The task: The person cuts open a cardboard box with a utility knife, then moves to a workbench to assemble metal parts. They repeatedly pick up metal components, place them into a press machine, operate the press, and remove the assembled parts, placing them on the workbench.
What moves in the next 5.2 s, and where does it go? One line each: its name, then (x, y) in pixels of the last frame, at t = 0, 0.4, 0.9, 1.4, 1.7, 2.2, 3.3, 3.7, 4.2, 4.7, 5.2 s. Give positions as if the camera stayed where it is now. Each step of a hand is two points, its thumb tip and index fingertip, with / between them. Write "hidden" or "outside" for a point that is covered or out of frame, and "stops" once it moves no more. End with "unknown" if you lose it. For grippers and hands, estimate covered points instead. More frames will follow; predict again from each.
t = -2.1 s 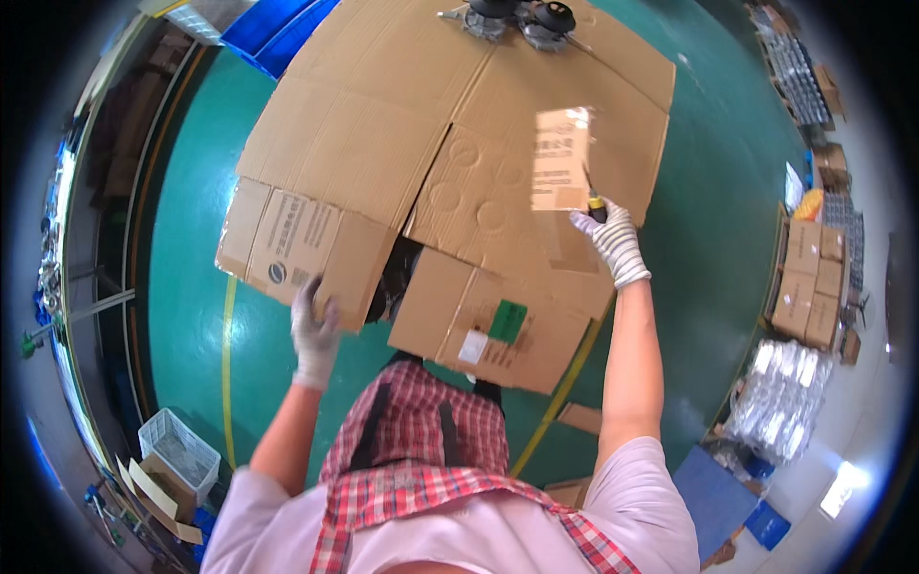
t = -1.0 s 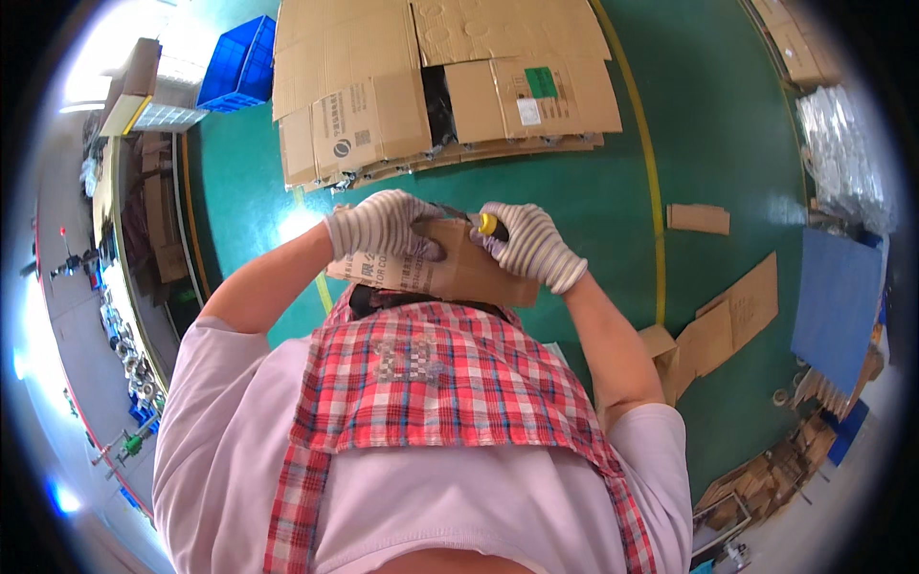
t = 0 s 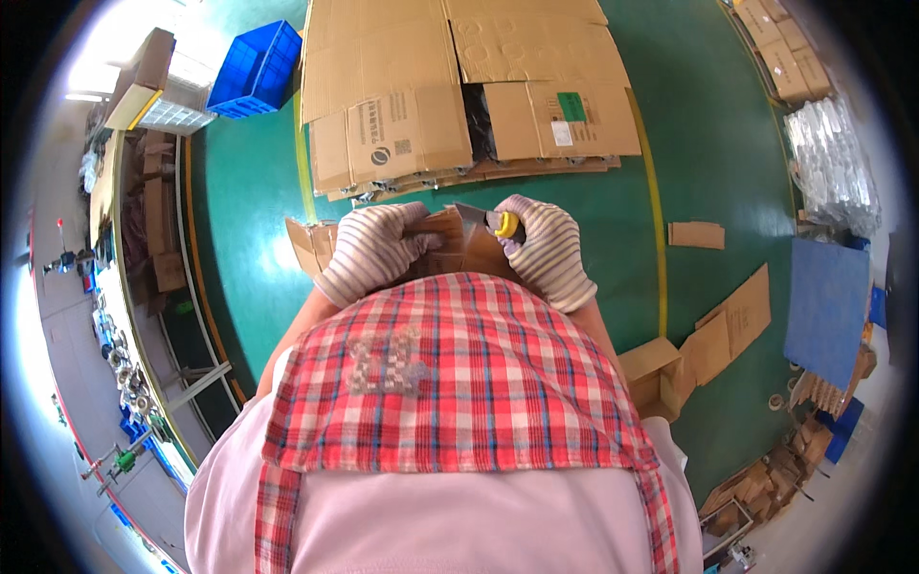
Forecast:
yellow utility knife: (500, 222) (494, 142) (436, 139) (440, 136) (442, 145) (519, 261) (523, 181) (512, 191) (544, 174) (550, 188) (430, 50)
printed cardboard strip: (424, 241) (351, 172) (354, 139) (364, 135) (366, 135) (419, 81) (479, 118) (474, 132) (479, 142) (429, 107) (365, 62)
left hand: (434, 239)/(422, 221) (410, 167)/(391, 152) (400, 132)/(377, 115) (405, 129)/(380, 113) (418, 134)/(393, 123) (440, 48)/(425, 50) (432, 112)/(434, 85) (452, 119)/(454, 93) (481, 132)/(510, 101) (423, 98)/(412, 93) (378, 59)/(367, 37)
right hand: (503, 230)/(502, 213) (475, 150)/(504, 144) (430, 153)/(453, 151) (442, 156)/(460, 151) (445, 162)/(462, 155) (522, 267)/(521, 270) (509, 170)/(511, 172) (499, 183)/(502, 187) (524, 174)/(527, 172) (539, 177)/(545, 181) (427, 56)/(439, 57)

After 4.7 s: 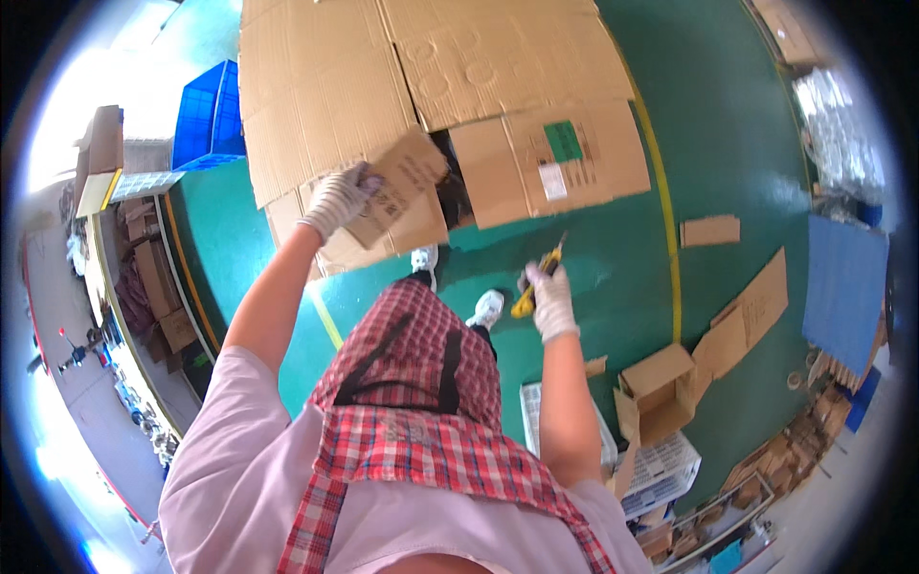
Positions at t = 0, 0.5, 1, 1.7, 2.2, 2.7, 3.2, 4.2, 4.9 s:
yellow utility knife: (543, 273) (380, 95) (345, 79) (382, 61) (383, 159) (453, 241) (713, 327) (469, 265) (468, 271)
printed cardboard strip: (388, 187) (310, 119) (314, 127) (326, 117) (322, 230) (380, 340) (322, 307) (452, 193) (455, 202)
tiny cardboard scrap: hidden hidden hidden hidden hidden hidden (703, 313) (612, 346) (612, 346)
left hand: (378, 180)/(365, 168) (325, 111)/(305, 87) (349, 110)/(323, 90) (339, 101)/(333, 90) (329, 217)/(327, 186) (415, 323)/(414, 272) (328, 261)/(327, 236) (401, 210)/(408, 176) (434, 197)/(452, 168)
right hand: (529, 262)/(537, 262) (376, 107)/(392, 103) (349, 77)/(362, 80) (363, 75)/(384, 66) (350, 168)/(370, 171) (431, 276)/(444, 253) (728, 304)/(713, 308) (469, 239)/(472, 245) (469, 249)/(472, 253)

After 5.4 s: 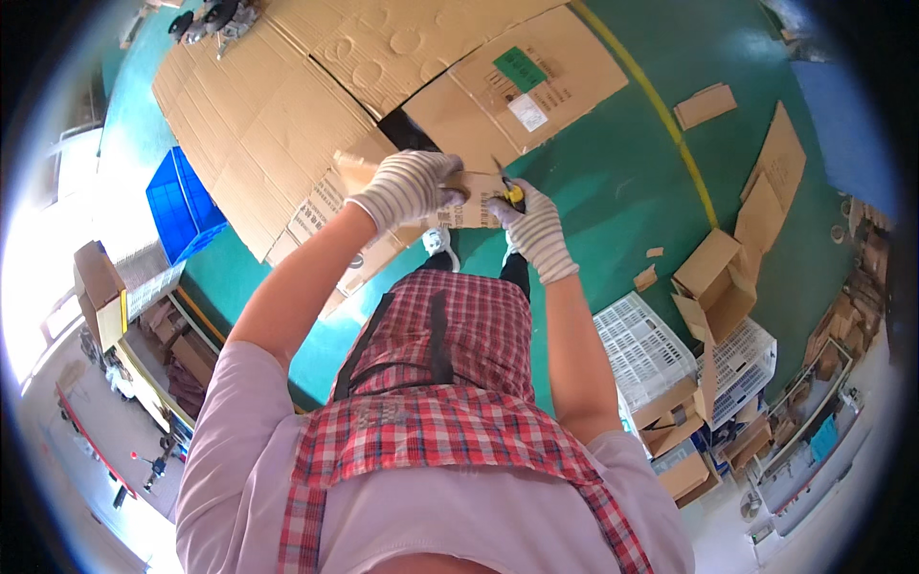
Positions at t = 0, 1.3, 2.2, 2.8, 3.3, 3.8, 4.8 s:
yellow utility knife: (511, 192) (275, 125) (296, 118) (216, 201) (258, 222) (240, 239) (376, 57)
printed cardboard strip: (431, 194) (270, 178) (274, 173) (218, 267) (227, 246) (303, 320) (298, 314)
left hand: (457, 202)/(450, 171) (293, 149)/(263, 142) (285, 146)/(257, 138) (213, 257)/(217, 211) (252, 304)/(198, 251) (225, 282)/(205, 259) (252, 276)/(221, 243)
right hand: (488, 202)/(500, 189) (275, 129)/(288, 122) (293, 128)/(312, 121) (199, 214)/(216, 212) (188, 197)/(208, 197) (254, 247)/(248, 217) (354, 138)/(389, 68)

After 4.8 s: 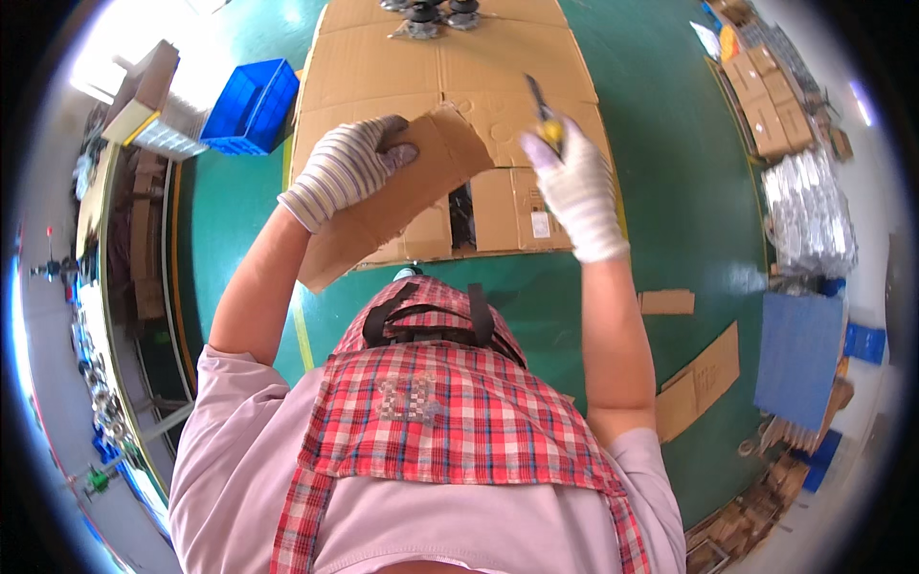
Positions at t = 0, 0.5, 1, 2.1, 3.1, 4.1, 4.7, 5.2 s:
yellow utility knife: (549, 128) (694, 206) (476, 293) (462, 274) (496, 340) (535, 264) (546, 264) (548, 265)
printed cardboard strip: (391, 198) (361, 201) (425, 245) (464, 215) stops
narrow cardboard scrap: hidden (678, 193) (533, 347) stops
left hand: (411, 151)/(397, 125) (375, 145)/(361, 127) (452, 272)/(451, 260) (435, 216)/(453, 196) (398, 207)/(404, 183) (464, 233)/(473, 208) (462, 231)/(471, 204) (468, 230)/(480, 202)
right hand: (524, 144)/(542, 136) (703, 181)/(691, 187) (464, 295)/(473, 283) (462, 257)/(464, 263) (504, 325)/(502, 327) (537, 248)/(538, 253) (548, 248)/(548, 255) (550, 249)/(550, 255)

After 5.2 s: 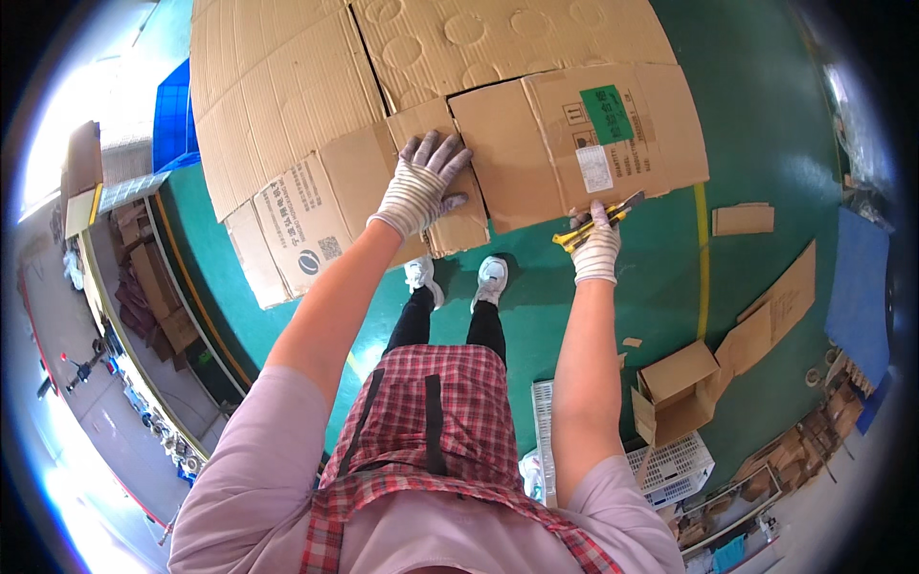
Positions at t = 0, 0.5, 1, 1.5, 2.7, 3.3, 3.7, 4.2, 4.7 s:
yellow utility knife: (597, 224) (595, 220) (602, 290) (508, 275) (103, 360) (78, 412) (93, 460) hidden hidden
left hand: (458, 197)/(466, 149) (464, 187)/(475, 141) (368, 206)/(339, 174) (301, 440)/(278, 433) (214, 427)/(211, 433) (235, 445)/(250, 454) (194, 444)/(201, 451) (178, 430)/(182, 436) (158, 406)/(161, 411)
right hand: (597, 198)/(598, 206) (590, 199)/(590, 205) (607, 263)/(605, 266) (500, 256)/(500, 253) (96, 359)/(103, 359) (75, 413)/(79, 413) (93, 458)/(95, 463) (124, 419)/(122, 418) (144, 399)/(142, 397)

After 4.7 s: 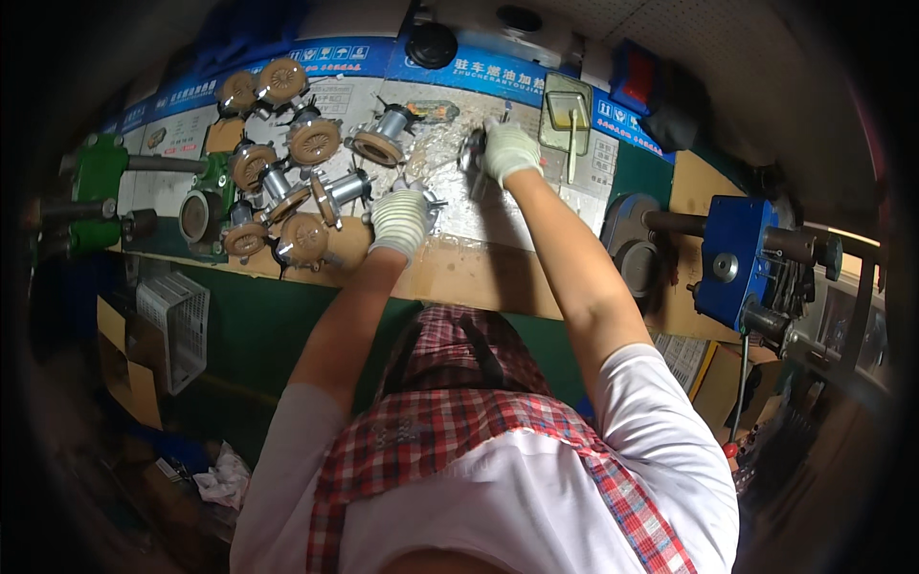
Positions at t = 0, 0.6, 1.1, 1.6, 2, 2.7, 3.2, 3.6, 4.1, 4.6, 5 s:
metal motor assembly: (481, 152) (461, 237) (467, 239) (510, 254) (507, 258) (505, 236) (504, 218) (482, 211) (454, 208) (541, 204) (553, 268)
metal motor assembly: (412, 205) (399, 223) stops
black plastic fan wheel: (431, 46) (431, 46) (473, 82) (629, 149) (629, 149) (629, 149) (629, 149) (629, 149) (635, 148) (604, 196) (615, 279)
white-handled oil brush: (572, 143) (572, 143) (572, 143) (572, 143) (576, 125) (579, 156) (556, 177) (570, 141) (568, 149) stops
left hand: (431, 218)/(415, 188) (416, 234)/(398, 206) (470, 263)/(463, 209) (516, 275)/(510, 230) (487, 281)/(475, 234) (518, 245)/(510, 223) (521, 234)/(501, 222) (489, 224)/(488, 205) (471, 208)/(469, 201) (545, 208)/(544, 163) (569, 258)/(564, 223)
right hand: (484, 158)/(495, 133) (456, 130)/(475, 107) (497, 82)/(509, 87) (585, 146)/(588, 163) (570, 129)/(575, 125) (585, 172)/(580, 151) (572, 191)/(559, 178) (579, 145)/(581, 150) (621, 154)/(636, 143) (640, 184)/(619, 170) (637, 249)/(619, 241)

